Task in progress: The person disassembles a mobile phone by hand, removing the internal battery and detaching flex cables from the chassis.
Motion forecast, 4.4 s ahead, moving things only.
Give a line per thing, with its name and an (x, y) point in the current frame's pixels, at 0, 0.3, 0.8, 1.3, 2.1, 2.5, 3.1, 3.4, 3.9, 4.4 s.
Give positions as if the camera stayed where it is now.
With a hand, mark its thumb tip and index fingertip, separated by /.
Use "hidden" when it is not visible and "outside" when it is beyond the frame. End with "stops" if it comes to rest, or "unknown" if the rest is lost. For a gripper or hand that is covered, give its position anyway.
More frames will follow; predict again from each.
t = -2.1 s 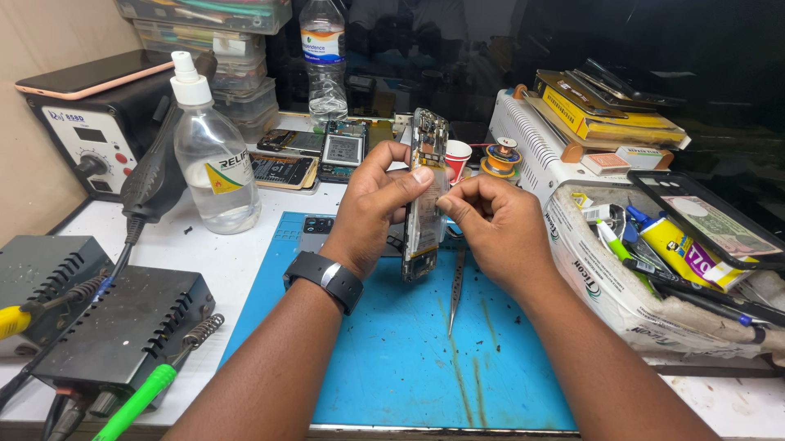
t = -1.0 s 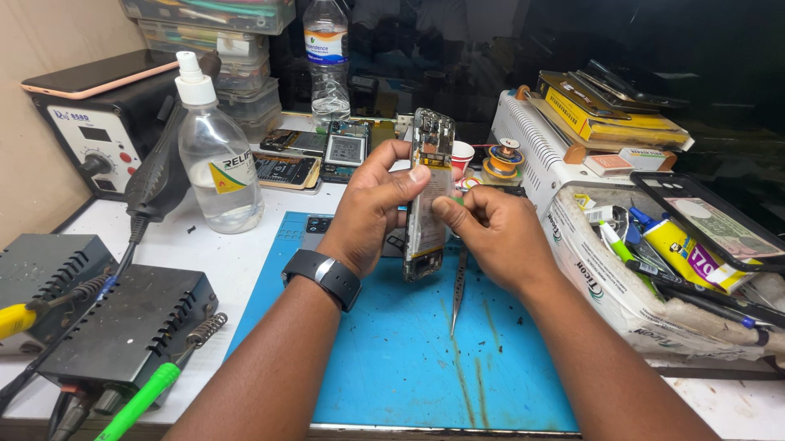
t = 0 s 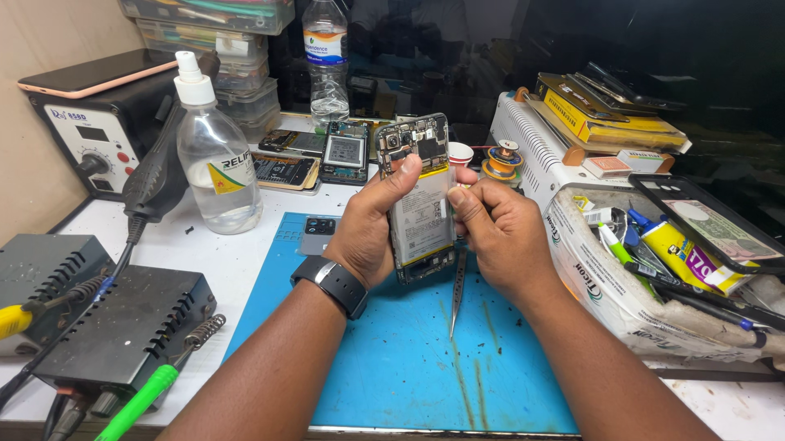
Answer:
opened smartphone chassis: (418, 198) (420, 198) (419, 200) (417, 206) (410, 221) (407, 223) (405, 220) (404, 219) (378, 213) (371, 194)
white phone battery with yellow edges: (423, 217) (425, 217) (424, 216) (420, 222) (412, 233) (410, 234) (408, 233) (407, 232) (466, 203) (486, 192)
left hand: (412, 151)/(463, 165) (412, 154)/(461, 163) (411, 151)/(446, 166) (411, 158)/(438, 159) (386, 155)/(443, 186) (384, 151)/(445, 188) (380, 149)/(441, 184) (378, 149)/(439, 185) (348, 142)/(410, 179) (320, 126)/(398, 147)
right hand: (454, 193)/(451, 218) (457, 195)/(450, 212) (451, 193)/(456, 222) (446, 203)/(455, 230) (431, 225)/(439, 250) (428, 226)/(435, 254) (428, 225)/(433, 251) (426, 222)/(438, 254) (488, 188)/(488, 225) (511, 181)/(511, 200)

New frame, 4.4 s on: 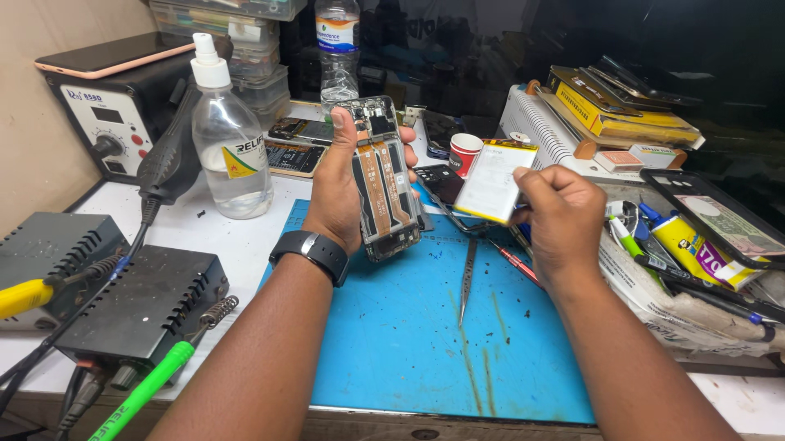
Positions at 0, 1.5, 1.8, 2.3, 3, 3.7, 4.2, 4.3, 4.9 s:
opened smartphone chassis: (381, 180) (420, 202) (427, 209) (429, 209) (431, 208) (430, 207) (431, 206) (431, 206) (441, 201)
left hand: (333, 110)/(409, 134) (379, 132)/(448, 165) (393, 134)/(446, 171) (393, 136)/(449, 169) (394, 135)/(449, 172) (396, 136)/(449, 171) (397, 136)/(450, 172) (397, 137)/(450, 169) (406, 140)/(460, 178)
right hand: (521, 171)/(520, 190) (477, 189)/(476, 171) (463, 203)/(461, 172) (453, 218)/(464, 164) (453, 218)/(466, 166) (453, 219)/(466, 164) (453, 216)/(466, 164) (455, 216)/(465, 165) (459, 212)/(474, 179)

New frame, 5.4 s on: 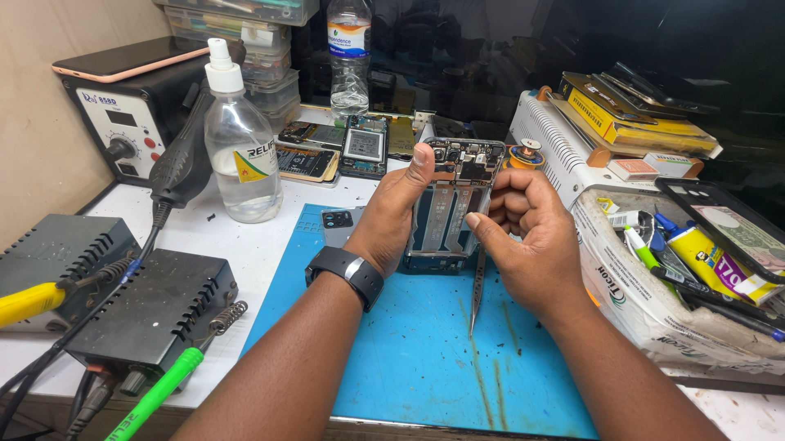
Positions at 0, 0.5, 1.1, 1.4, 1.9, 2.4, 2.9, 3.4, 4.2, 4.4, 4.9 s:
opened smartphone chassis: (450, 207) (453, 203) (474, 187) (450, 174) (439, 175) (439, 175) (456, 186) (463, 193) (464, 188) stops
white phone battery with yellow edges: hidden hidden (512, 238) (512, 238) (500, 224) (507, 227) (505, 188) (484, 201) (472, 197) stops
left hand: (418, 147)/(468, 184) (471, 188)/(465, 158) (458, 194)/(470, 171) (432, 173)/(442, 154) (423, 167)/(429, 155) (422, 168)/(429, 155) (444, 183)/(451, 166) (452, 188)/(456, 168) (450, 186)/(450, 159) stops
right hand: (471, 218)/(487, 184) (478, 210)/(498, 172) (502, 194)/(510, 162) (548, 176)/(535, 167) (488, 243)/(528, 197) (510, 222)/(534, 181) (513, 193)/(520, 172) (498, 196)/(501, 193) (497, 202)/(495, 186) stops

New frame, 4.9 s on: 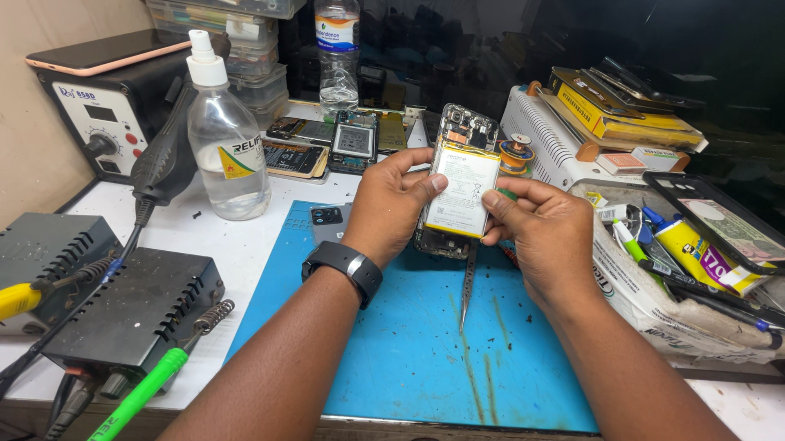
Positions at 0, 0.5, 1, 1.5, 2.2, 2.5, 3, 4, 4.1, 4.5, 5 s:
opened smartphone chassis: (456, 183) (457, 183) (461, 177) (459, 170) (467, 170) (475, 171) (476, 179) (464, 165) (462, 160) (468, 170) (443, 163)
white phone battery with yellow edges: (462, 191) (463, 192) (462, 189) (460, 186) (466, 185) (476, 186) (477, 193) (468, 174) (466, 169) (468, 176) (446, 164)
left hand: (443, 180)/(443, 153) (444, 181)/(445, 154) (444, 179)/(445, 148) (439, 175)/(439, 144) (445, 176)/(448, 145) (454, 179)/(458, 145) (453, 185)/(459, 152) (443, 168)/(448, 143) (443, 164)/(447, 143) (464, 165)/(468, 159) (445, 156)/(445, 148)
right hand: (487, 197)/(485, 182) (488, 196)/(485, 182) (487, 197)/(491, 185) (486, 195)/(491, 175) (485, 197)/(494, 179) (493, 190)/(504, 188) (491, 198)/(495, 164) (467, 182)/(467, 165) (466, 176)/(466, 159) (468, 181)/(469, 158) (447, 203)/(441, 177)

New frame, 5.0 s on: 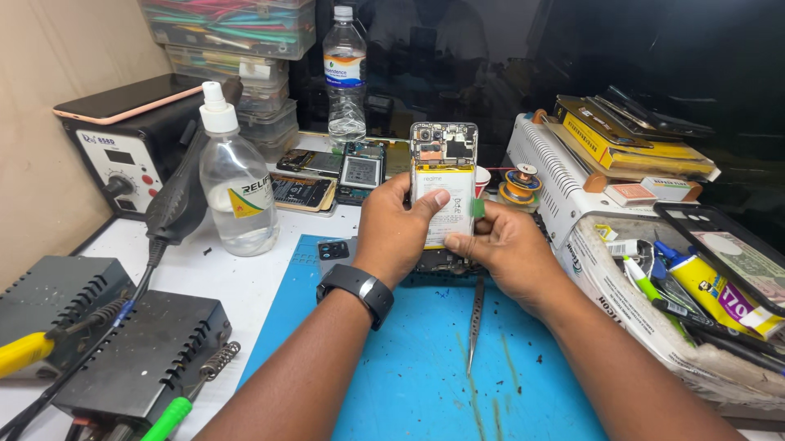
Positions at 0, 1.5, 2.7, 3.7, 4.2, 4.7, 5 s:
left hand: (445, 193)/(445, 185) (447, 190)/(455, 181) (443, 186)/(450, 184) (399, 158)/(441, 176) (426, 171)/(446, 184) (430, 166)/(450, 182) (413, 163)/(446, 173)
right hand: (448, 240)/(442, 213) (462, 209)/(456, 215) (461, 205)/(447, 205) (461, 210)/(452, 200) (458, 215)/(448, 205) stops

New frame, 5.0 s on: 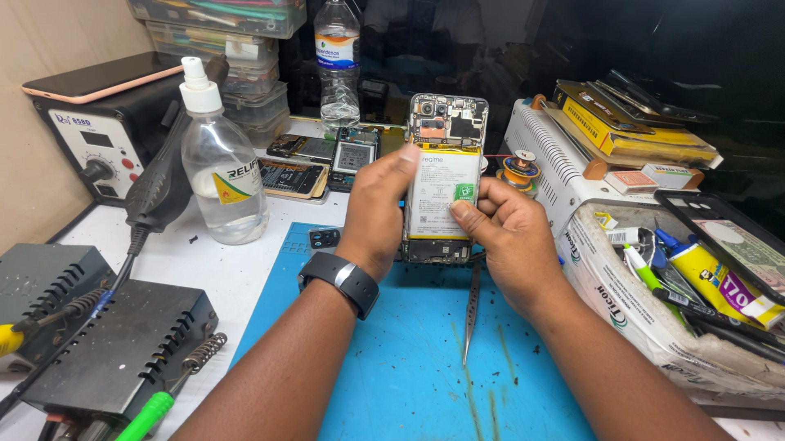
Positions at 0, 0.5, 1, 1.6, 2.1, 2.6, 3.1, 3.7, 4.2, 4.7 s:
opened smartphone chassis: (443, 180) (451, 175) (465, 167) (458, 176) (422, 147) (420, 146) (419, 147) (416, 146) (412, 153) (412, 158)
white phone battery with yellow edges: (443, 192) (450, 188) (463, 179) (457, 186) (426, 157) (424, 155) (424, 155) (421, 154) (416, 158) (415, 162)
left hand: (410, 146)/(446, 158) (406, 144)/(446, 159) (438, 171)/(450, 159) (423, 162)/(447, 169) (429, 172)/(410, 142) (432, 171)/(409, 142) (434, 170)/(406, 139) (431, 169)/(405, 139) (427, 168)/(398, 143) (425, 171)/(398, 148)
right hand: (454, 202)/(442, 191) (463, 197)/(450, 190) (475, 187)/(463, 176) (472, 192)/(457, 185) (478, 196)/(473, 166) (463, 206)/(463, 189) (469, 200)/(465, 184) (464, 206)/(461, 184) (465, 208)/(462, 189) (457, 210)/(455, 194)

